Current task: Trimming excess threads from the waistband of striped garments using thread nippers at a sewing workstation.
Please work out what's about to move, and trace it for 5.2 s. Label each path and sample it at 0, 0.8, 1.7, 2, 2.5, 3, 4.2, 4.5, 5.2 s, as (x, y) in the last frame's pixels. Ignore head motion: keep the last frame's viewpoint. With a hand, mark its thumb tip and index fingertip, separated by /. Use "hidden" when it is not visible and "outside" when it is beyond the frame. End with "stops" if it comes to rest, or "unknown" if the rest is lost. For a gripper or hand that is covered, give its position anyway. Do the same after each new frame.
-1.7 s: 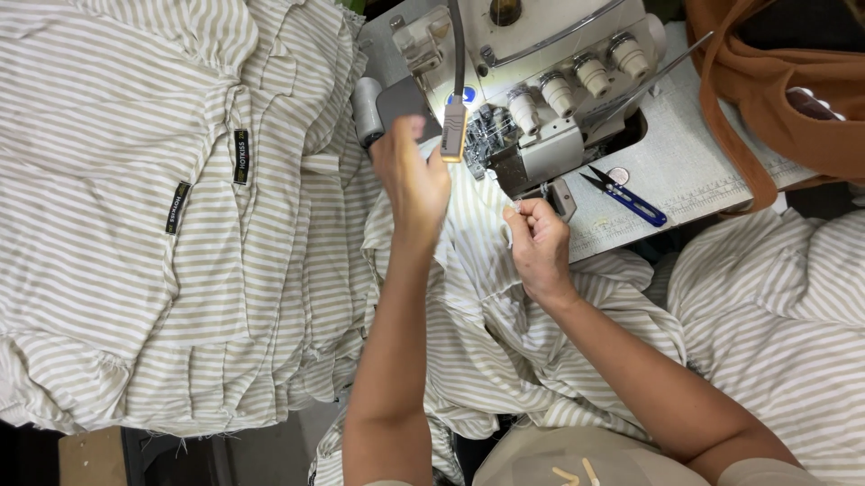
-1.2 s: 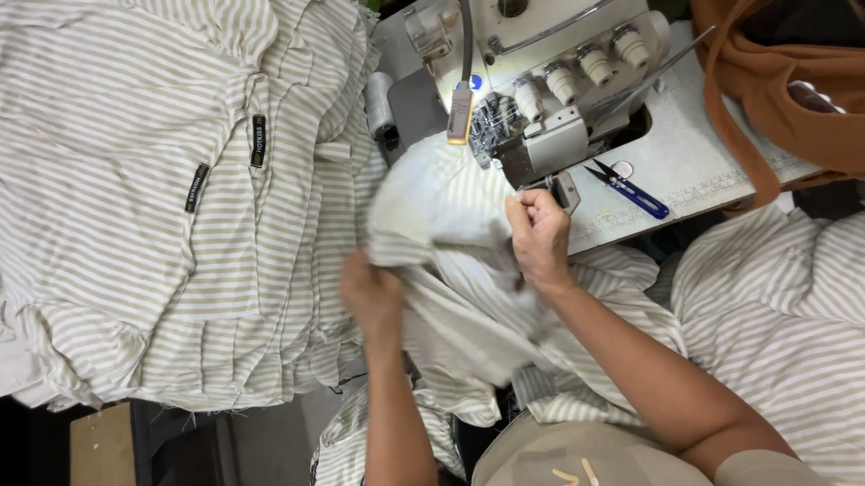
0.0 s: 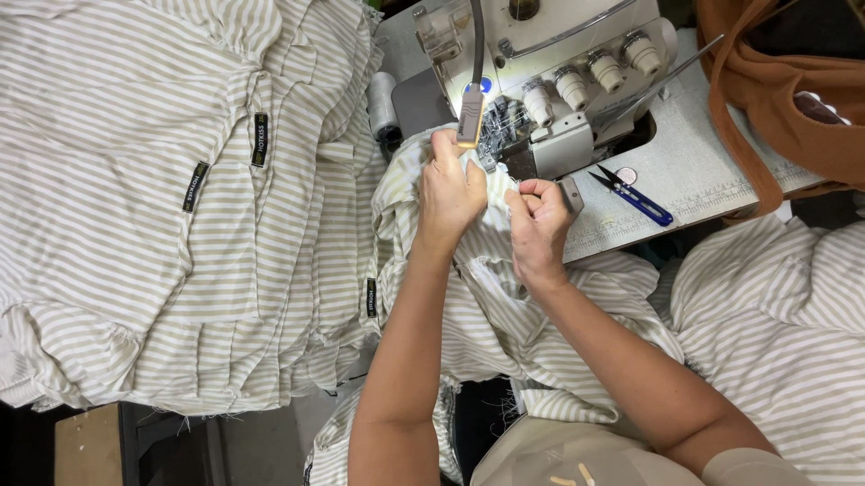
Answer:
beige and white striped garment: (487, 304) (488, 300) (482, 294) (479, 292) (479, 296) (479, 288) (476, 307) (480, 328) (490, 341)
blue thread nippers: (634, 197) (634, 197) (634, 197) (634, 197) (634, 197) (634, 197) (477, 179) (494, 184) (637, 194)
left hand: (470, 164)/(459, 141) (472, 170)/(465, 148) (481, 202)/(493, 197) (470, 194)/(485, 194) (462, 180)/(481, 189) (442, 156)/(461, 167) (411, 194)/(429, 196) (439, 241)/(451, 241) (372, 275)/(366, 271)
right hand: (510, 190)/(518, 188) (515, 191)/(523, 188) (505, 182)/(515, 179) (501, 175)/(511, 176) (498, 170)/(506, 175) (511, 174)/(520, 178) (478, 195)/(496, 197) (496, 195)/(512, 201) (510, 307)/(503, 297)

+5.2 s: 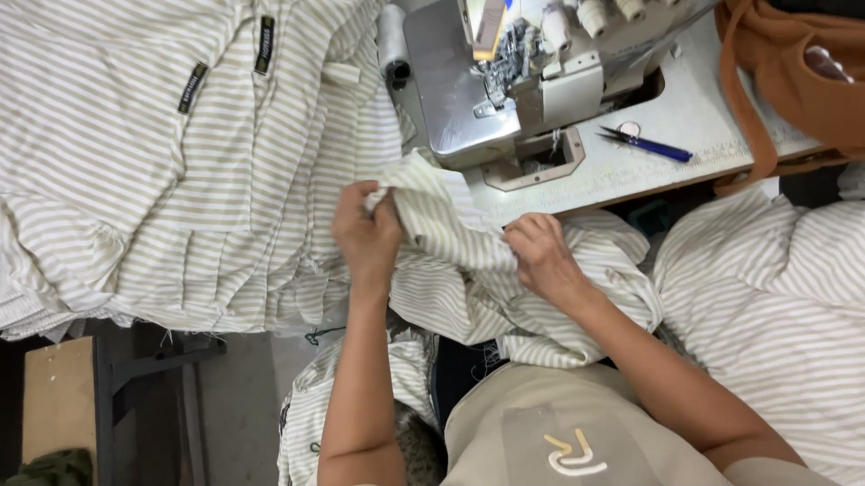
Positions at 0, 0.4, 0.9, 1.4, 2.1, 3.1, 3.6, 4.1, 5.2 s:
beige and white striped garment: (493, 277) (529, 290) (534, 279) (538, 277) (506, 283) (498, 278) (496, 280) (495, 269) (546, 280)
left hand: (385, 196)/(380, 191) (468, 372)/(467, 353) (574, 313)/(578, 294) (573, 316)/(568, 309) (426, 182)/(424, 184) (290, 167)/(275, 166) (271, 198)/(252, 202) (195, 249)/(172, 272) (437, 212)/(430, 207)
right hand: (513, 252)/(508, 240) (628, 273)/(594, 265) (625, 290)/(611, 277) (584, 308)/(591, 306) (499, 233)/(491, 239) (500, 264)/(514, 268) (497, 232)/(492, 237) (628, 250)/(648, 274) (658, 270)/(663, 284)

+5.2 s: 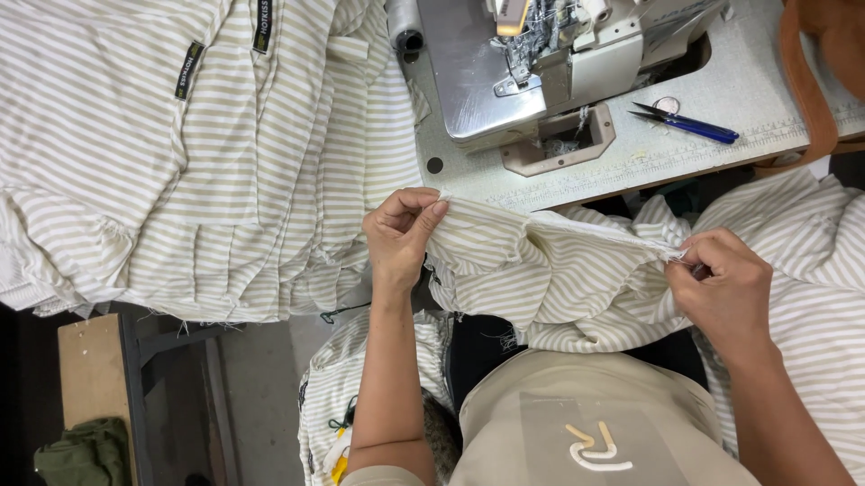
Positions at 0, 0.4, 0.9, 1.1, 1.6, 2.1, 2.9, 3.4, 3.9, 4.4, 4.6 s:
beige and white striped garment: (561, 277) (576, 273) (572, 289) (571, 285) (567, 279) (558, 274) (561, 265) (556, 267) (561, 271) (544, 268) (534, 268)
left hand: (445, 207)/(437, 201) (491, 219)/(482, 214) (515, 229)/(504, 223) (543, 225)/(536, 221) (516, 262)/(514, 270) (493, 224)/(487, 221) (496, 214)/(489, 217) (493, 214)/(486, 218) (492, 213)/(486, 217) (445, 276)/(441, 265) (466, 325)/(433, 264)
right hand: (683, 263)/(687, 279) (654, 255)/(680, 219) (521, 232)/(519, 218) (548, 218)/(545, 216) (611, 216)/(612, 215) (624, 191)/(626, 191) (627, 185)/(628, 185) (627, 183)/(628, 184) (627, 181)/(629, 185) (616, 171)/(617, 172) (599, 178)/(603, 178)

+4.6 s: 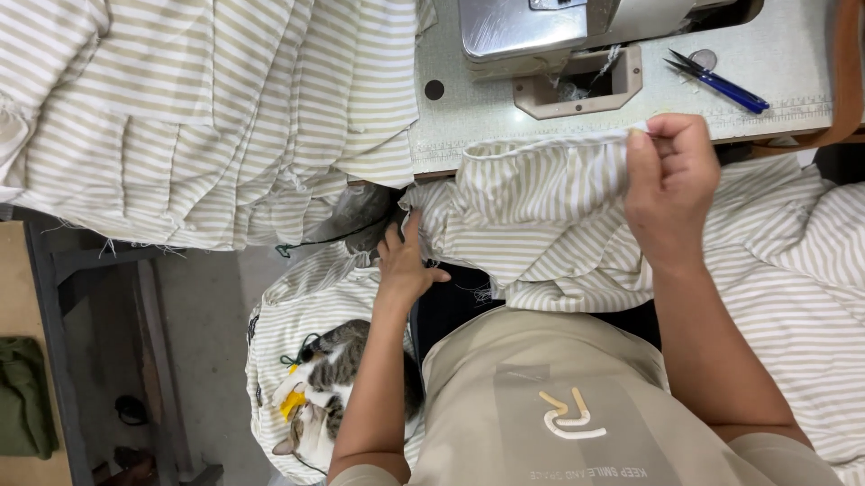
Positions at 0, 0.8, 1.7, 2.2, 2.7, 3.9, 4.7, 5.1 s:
beige and white striped garment: (541, 227) (569, 218) (529, 218) (521, 224) (521, 218) (605, 255) (597, 257) (595, 258)
left hand: (445, 278)/(416, 209) (458, 227)/(461, 201) (425, 310)/(399, 321) (364, 302)/(382, 299) (397, 320)/(388, 328) (578, 197)/(583, 195) (564, 194)/(553, 193) (573, 200)/(562, 192)
right hand: (635, 133)/(641, 134) (853, 120)/(844, 60) (679, 151)/(685, 155) (656, 157)/(663, 160) (671, 147)/(677, 142) (622, 171)/(623, 165) (593, 175)/(588, 172) (585, 186)/(579, 187)

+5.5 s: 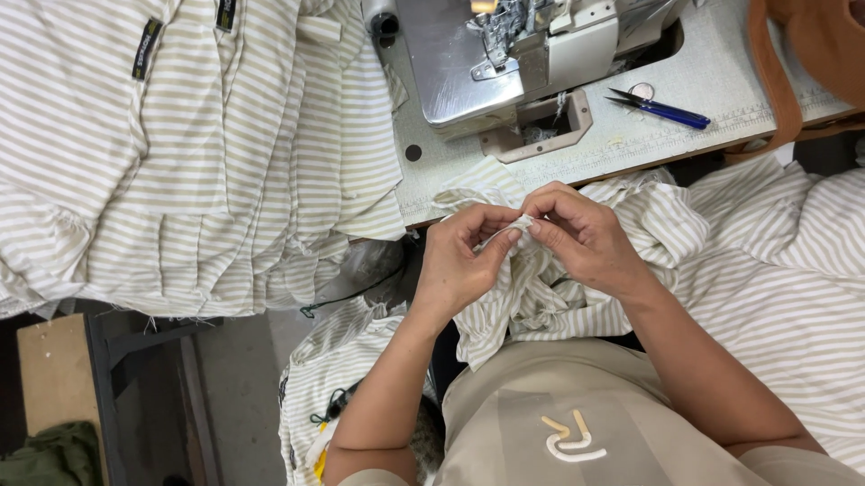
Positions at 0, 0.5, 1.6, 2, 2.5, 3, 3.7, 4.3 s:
beige and white striped garment: (547, 277) (546, 279) (527, 280) (522, 278) (529, 274) (524, 276) (537, 270) (552, 274)
left hand: (519, 229)/(518, 213) (517, 245)/(519, 229) (414, 278)/(440, 275) (437, 248)/(419, 253) (438, 253)/(423, 252) (428, 250)/(405, 234) (488, 260)/(457, 197) (519, 230)/(515, 217)
right hand: (527, 223)/(524, 226) (533, 220)/(542, 223) (593, 201)/(596, 198) (584, 198)/(585, 195) (579, 196)/(583, 196) (570, 196)/(578, 204) (532, 216)/(543, 221) (542, 214)/(533, 215)

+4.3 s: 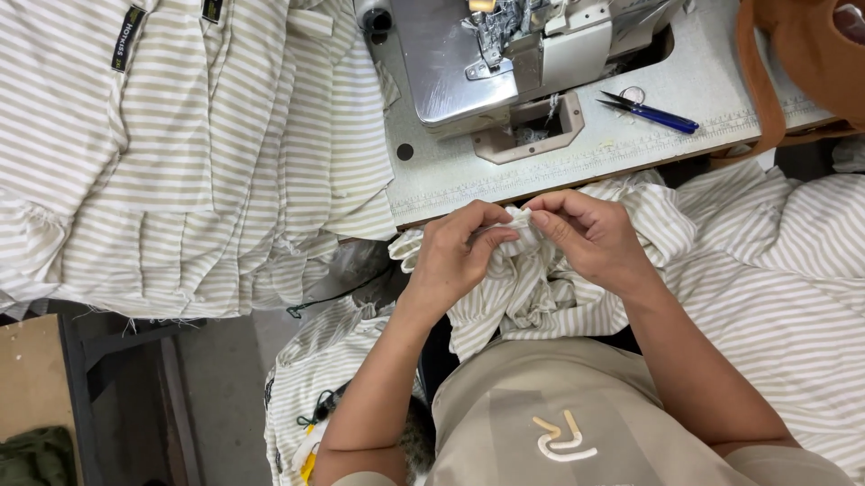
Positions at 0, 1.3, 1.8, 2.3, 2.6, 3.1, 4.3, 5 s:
beige and white striped garment: (547, 277) (545, 275) (547, 276) (548, 277) (546, 279) (545, 275) (542, 252) (538, 272)
left hand: (514, 232)/(511, 219) (511, 225)/(505, 226) (508, 238)/(508, 244) (504, 226)/(503, 230) (502, 223)/(500, 223) (500, 225)/(496, 223) (478, 192)/(491, 196) (515, 237)/(512, 223)
right hand: (538, 216)/(529, 217) (534, 208)/(528, 208) (535, 209)/(530, 209) (531, 214)/(521, 213) (521, 235)/(516, 222) (521, 228)/(518, 231) (506, 268)/(501, 279) (520, 223)/(522, 223)

